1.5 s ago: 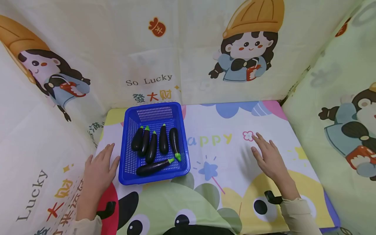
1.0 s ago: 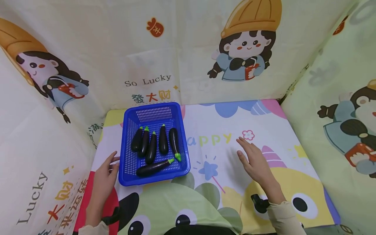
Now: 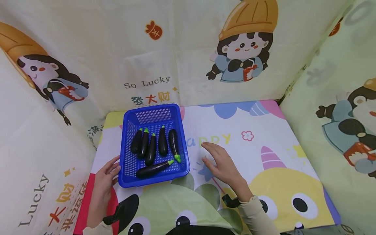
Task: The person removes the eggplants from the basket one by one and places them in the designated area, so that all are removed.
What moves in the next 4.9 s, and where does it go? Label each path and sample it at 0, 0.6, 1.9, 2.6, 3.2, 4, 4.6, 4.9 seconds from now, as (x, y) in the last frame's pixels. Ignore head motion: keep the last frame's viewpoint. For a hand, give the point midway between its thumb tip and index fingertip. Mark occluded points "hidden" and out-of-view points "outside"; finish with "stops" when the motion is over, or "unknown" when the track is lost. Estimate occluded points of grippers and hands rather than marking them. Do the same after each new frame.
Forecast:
dark purple eggplant with green stem: (153, 170) (153, 170) (153, 170) (153, 170) (152, 171) (150, 168) (150, 157) (152, 147)
right hand: (202, 153) (177, 158) (150, 167) (150, 170) (152, 172) (149, 170) (151, 159) (154, 150)

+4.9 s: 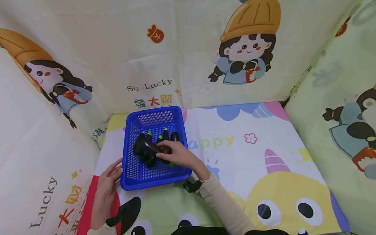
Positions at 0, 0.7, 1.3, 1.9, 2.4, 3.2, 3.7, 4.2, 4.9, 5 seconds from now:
dark purple eggplant with green stem: (153, 149) (166, 136) (178, 130) (192, 128) (198, 130) (201, 134) (201, 134) (202, 134) stops
right hand: (155, 153) (166, 138) (179, 130) (193, 127) (199, 129) (202, 133) stops

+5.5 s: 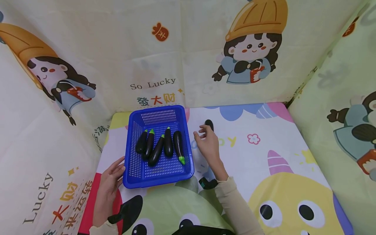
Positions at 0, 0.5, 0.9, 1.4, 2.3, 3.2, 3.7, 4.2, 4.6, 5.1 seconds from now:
right hand: (197, 130) (184, 132) (177, 133) (169, 136) (164, 138) (162, 139) stops

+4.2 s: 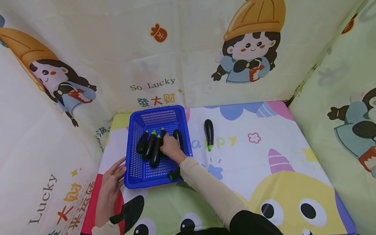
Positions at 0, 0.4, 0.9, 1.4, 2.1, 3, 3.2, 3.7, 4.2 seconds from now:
dark purple eggplant with green stem: (164, 138) (164, 139) (163, 140) (163, 137) (168, 132) (190, 125) (194, 124) (202, 125) (209, 127)
right hand: (162, 142) (163, 141) (161, 142) (162, 138) (168, 131) (192, 124) (196, 123) (205, 125) (212, 125)

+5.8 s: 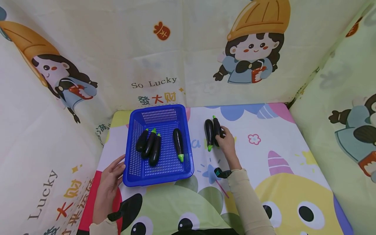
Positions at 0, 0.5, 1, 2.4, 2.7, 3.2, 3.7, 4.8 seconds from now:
right hand: (220, 131) (219, 132) (219, 132) (210, 124) (205, 123) (193, 123) (178, 126) (158, 140)

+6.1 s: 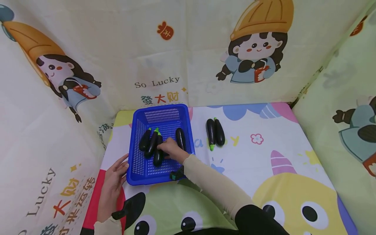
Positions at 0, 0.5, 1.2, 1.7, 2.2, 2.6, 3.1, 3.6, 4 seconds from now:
dark purple eggplant with green stem: (159, 150) (160, 145) (179, 141) (198, 133) (216, 126) (225, 125) (228, 127) stops
right hand: (158, 149) (159, 142) (178, 137) (198, 128) (218, 121) (226, 121) (229, 124) stops

